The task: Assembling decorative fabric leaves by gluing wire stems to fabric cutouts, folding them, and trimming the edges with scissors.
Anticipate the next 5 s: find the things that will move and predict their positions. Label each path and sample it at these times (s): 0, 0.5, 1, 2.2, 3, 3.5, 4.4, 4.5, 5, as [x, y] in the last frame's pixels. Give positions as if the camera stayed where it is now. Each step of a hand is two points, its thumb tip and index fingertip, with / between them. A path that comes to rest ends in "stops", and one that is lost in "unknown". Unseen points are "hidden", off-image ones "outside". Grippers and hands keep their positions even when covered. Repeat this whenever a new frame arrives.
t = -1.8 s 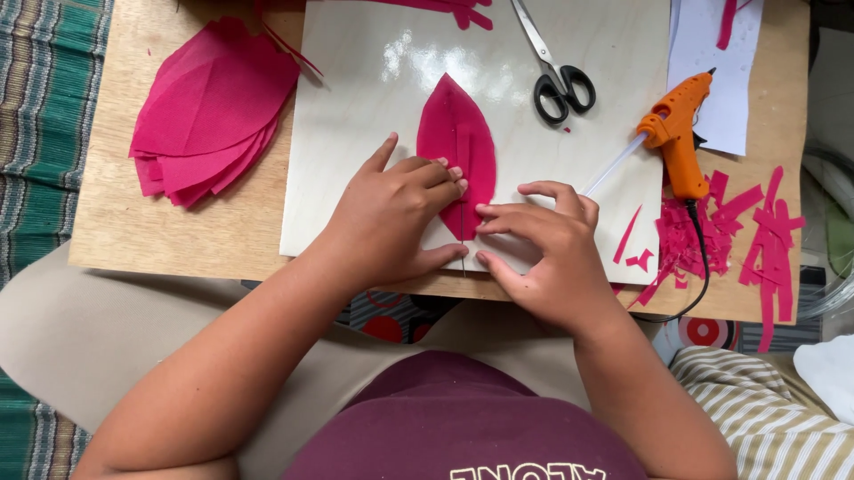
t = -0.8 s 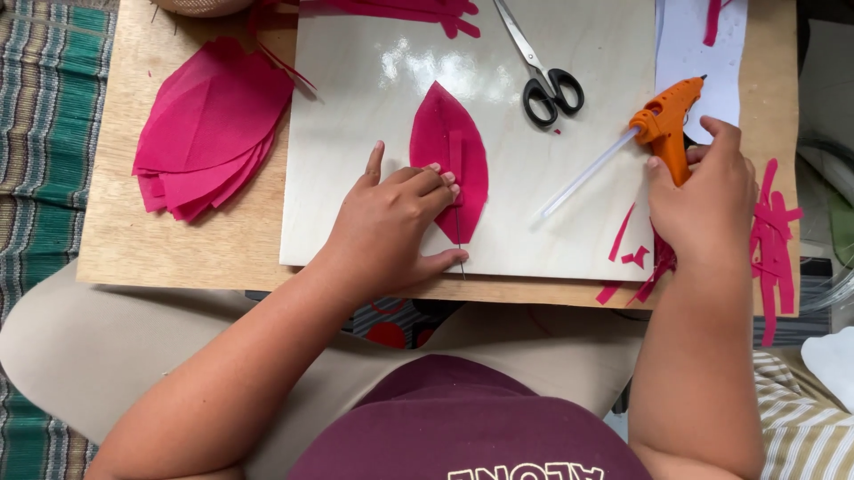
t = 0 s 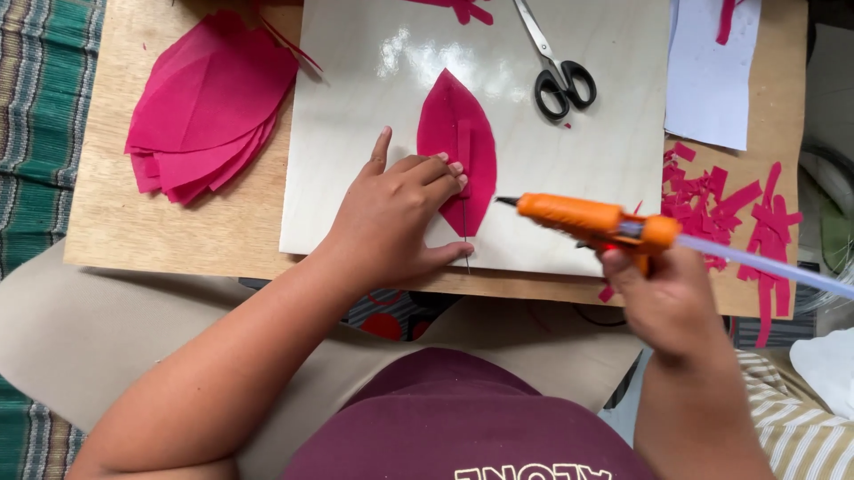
orange hot glue gun: [600, 227] [555, 226] [550, 228] [548, 228] [551, 230] [542, 233] [541, 242] stops
right hand: [609, 252]/[596, 230] [559, 251]/[587, 284] [556, 252]/[564, 250] [554, 253]/[560, 245] [557, 257]/[565, 261] [550, 258]/[558, 248] [548, 264]/[556, 259] stops

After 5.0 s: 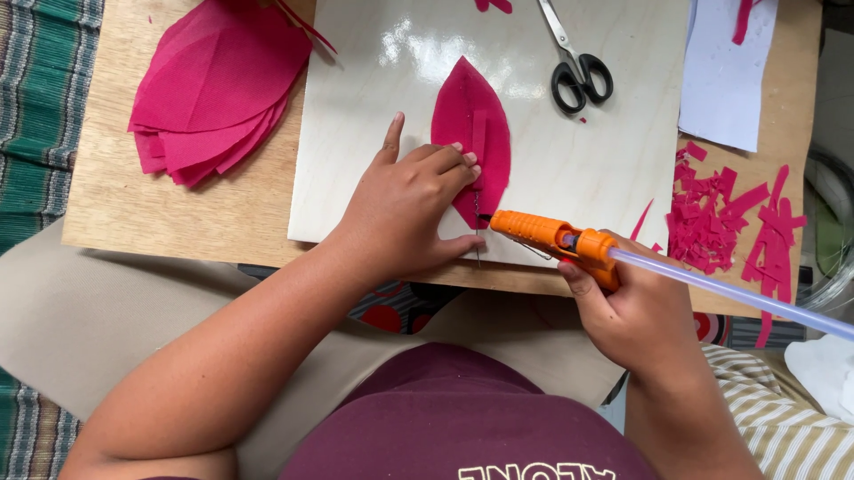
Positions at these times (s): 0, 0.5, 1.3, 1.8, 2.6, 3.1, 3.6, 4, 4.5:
orange hot glue gun: [562, 240] [554, 245] [556, 250] [559, 249] [666, 191] [700, 112] [694, 123] stops
narrow pink fabric strip: [479, 143] [479, 143] [479, 143] [479, 143] [479, 143] [479, 143] [479, 143] [480, 156] [484, 170]
left hand: [485, 248]/[476, 174] [484, 246]/[478, 174] [482, 247]/[477, 173] [485, 247]/[476, 174] [481, 246]/[475, 174] [479, 245]/[475, 174] [479, 247]/[472, 173] [483, 250]/[478, 134] [481, 252]/[478, 100]
right hand: [566, 263]/[574, 255] [559, 266]/[565, 255] [561, 271]/[568, 267] [564, 270]/[589, 286] [668, 211]/[691, 166] [696, 152]/[751, 116] [528, 153]/[529, 136] [474, 167]/[486, 161] [484, 179]/[487, 177]

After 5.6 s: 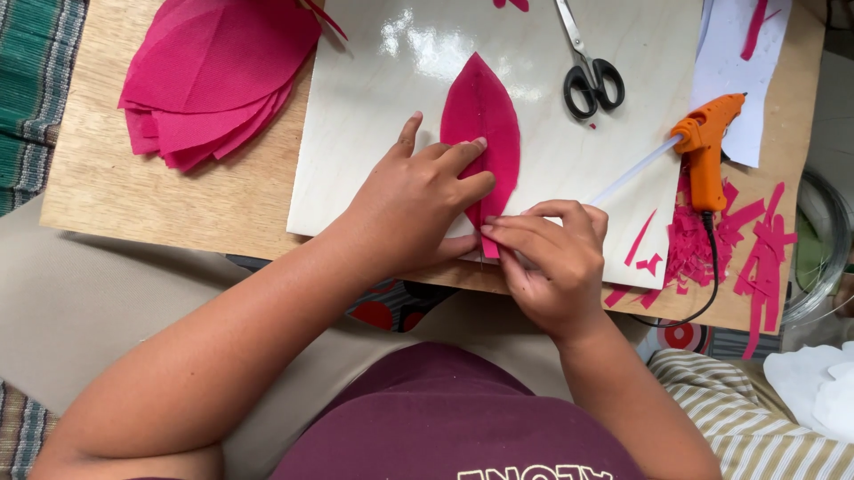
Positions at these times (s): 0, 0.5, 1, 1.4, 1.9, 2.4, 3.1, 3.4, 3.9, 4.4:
left hand: [477, 237]/[474, 189] [477, 246]/[472, 193] [480, 248]/[471, 195] [486, 260]/[470, 196] [485, 232]/[471, 193] [487, 237]/[471, 194] [482, 242]/[473, 190] stops
right hand: [501, 226]/[486, 230] [500, 235]/[484, 240] [498, 238]/[481, 237] [504, 242]/[477, 240] [503, 247]/[479, 245] [499, 277]/[482, 255] [515, 288]/[481, 269] [507, 253]/[484, 209] [501, 244]/[480, 196] [511, 265]/[480, 221]

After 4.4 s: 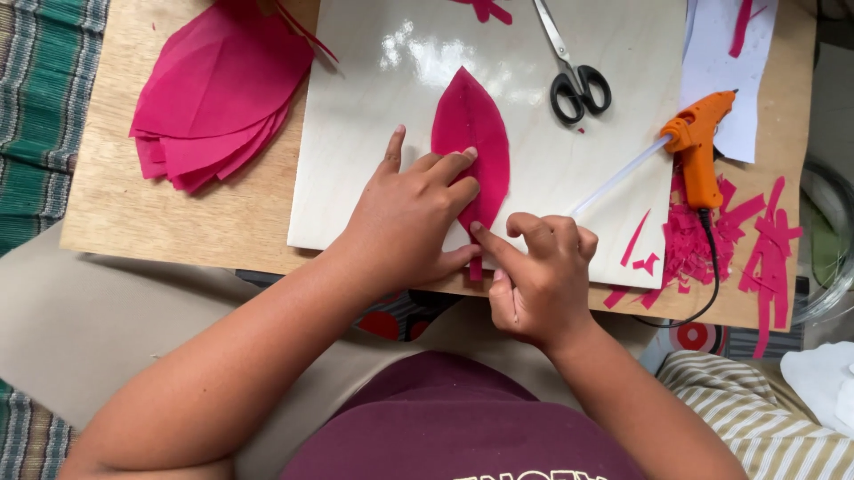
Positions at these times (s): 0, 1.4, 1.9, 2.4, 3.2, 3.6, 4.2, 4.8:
pink fabric leaf with wire stem: [471, 149] [471, 149] [471, 149] [471, 149] [471, 149] [476, 159] [473, 228] [466, 256]
narrow pink fabric strip: [475, 245] [475, 245] [475, 245] [475, 245] [479, 242] [480, 211] [493, 207] [503, 254]
left hand: [475, 245]/[464, 198] [481, 264]/[470, 191] [485, 253]/[476, 191] [468, 227]/[473, 189] [470, 263]/[471, 187] [450, 224]/[471, 188] [446, 218]/[462, 231] [453, 242]/[467, 248]
right hand: [507, 270]/[474, 228] [550, 262]/[514, 224] [514, 240]/[530, 249] [547, 234]/[513, 241] [480, 250]/[485, 250] [480, 193]/[484, 193] [531, 252]/[530, 106] [496, 257]/[586, 172]

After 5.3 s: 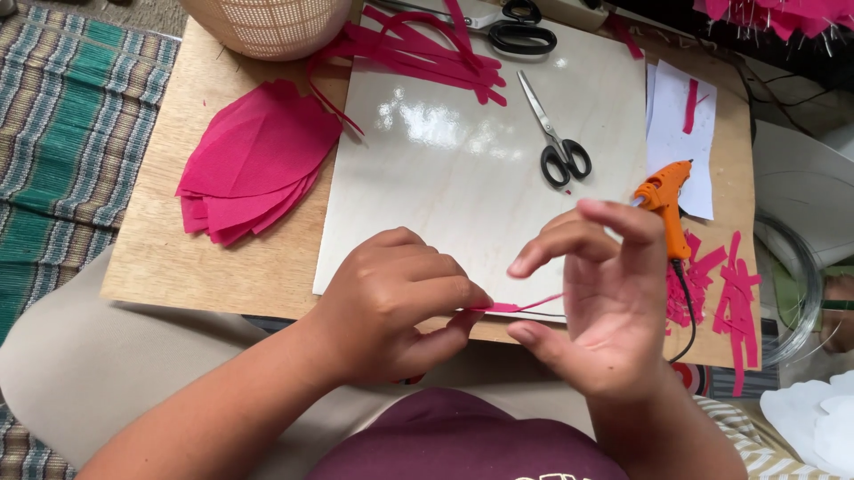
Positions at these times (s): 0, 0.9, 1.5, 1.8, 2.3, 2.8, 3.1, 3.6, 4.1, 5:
pink fabric leaf with wire stem: [480, 308] [441, 268] [440, 268] [445, 278] [443, 279] [448, 278] [454, 279] [419, 295] [413, 297] [426, 308]
narrow pink fabric strip: [515, 308] [484, 229] [493, 227] [504, 243] [507, 246] [506, 248] [504, 249] [481, 301] [474, 296] [474, 310]
small black-handled scissors: [552, 137] [553, 142] [580, 257] [587, 288] [588, 289] [590, 291] [590, 294] [571, 320] [560, 325] [552, 341]
left hand: [469, 303]/[476, 310] [440, 267]/[457, 233] [451, 267]/[468, 232] [452, 276]/[480, 246] [434, 278]/[477, 250] [436, 276]/[480, 251] [453, 277]/[484, 257] [443, 294]/[475, 299] [451, 312]/[475, 294] [432, 306]/[477, 302]
right hand: [511, 325]/[582, 208] [557, 176]/[572, 177] [619, 296]/[593, 268] [634, 314]/[607, 284] [637, 306]/[608, 293] [640, 305]/[608, 286] [642, 307]/[610, 292] [606, 349]/[601, 351] [596, 353]/[592, 352] [604, 364]/[578, 360]

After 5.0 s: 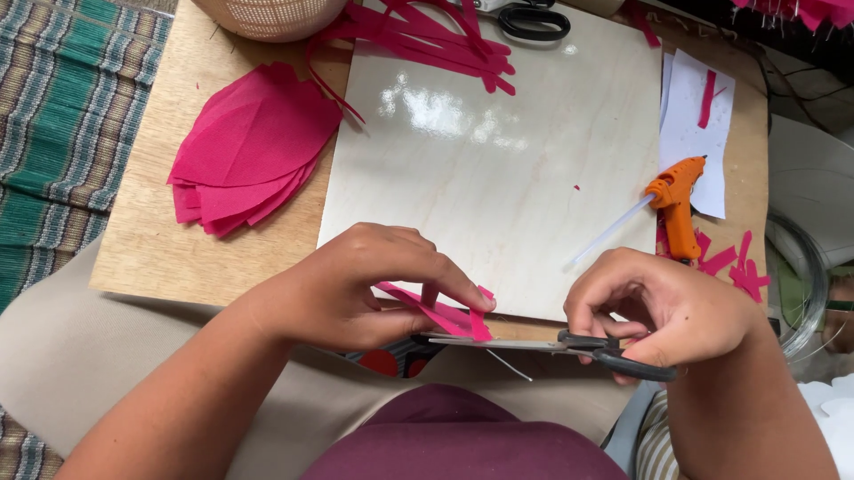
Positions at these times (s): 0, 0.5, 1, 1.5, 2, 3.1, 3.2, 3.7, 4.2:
pink fabric leaf with wire stem: [430, 308] [437, 304] [431, 237] [456, 246] hidden hidden hidden hidden [474, 333]
narrow pink fabric strip: [480, 313] [484, 289] [473, 198] [494, 220] [527, 258] hidden hidden hidden hidden
small black-handled scissors: [560, 347] [582, 307] [531, 183] [514, 176] stops
small jagged pink fabric scrap: hidden hidden hidden hidden [679, 314] [654, 315] hidden hidden hidden
left hand: [437, 308]/[484, 307] [451, 318]/[482, 297] [439, 236]/[464, 195] [444, 245]/[484, 210] [475, 287]/[524, 257] [480, 296]/[536, 297] [478, 294]/[534, 298] [487, 314]/[538, 314] [543, 384]/[588, 402]
right hand: [615, 373]/[587, 367] [626, 351]/[589, 339] [538, 221]/[566, 193] [530, 212]/[546, 189] [527, 270]/[533, 254] [620, 339]/[619, 299] [645, 335]/[651, 295] [686, 344]/[703, 317] [568, 388]/[562, 385]

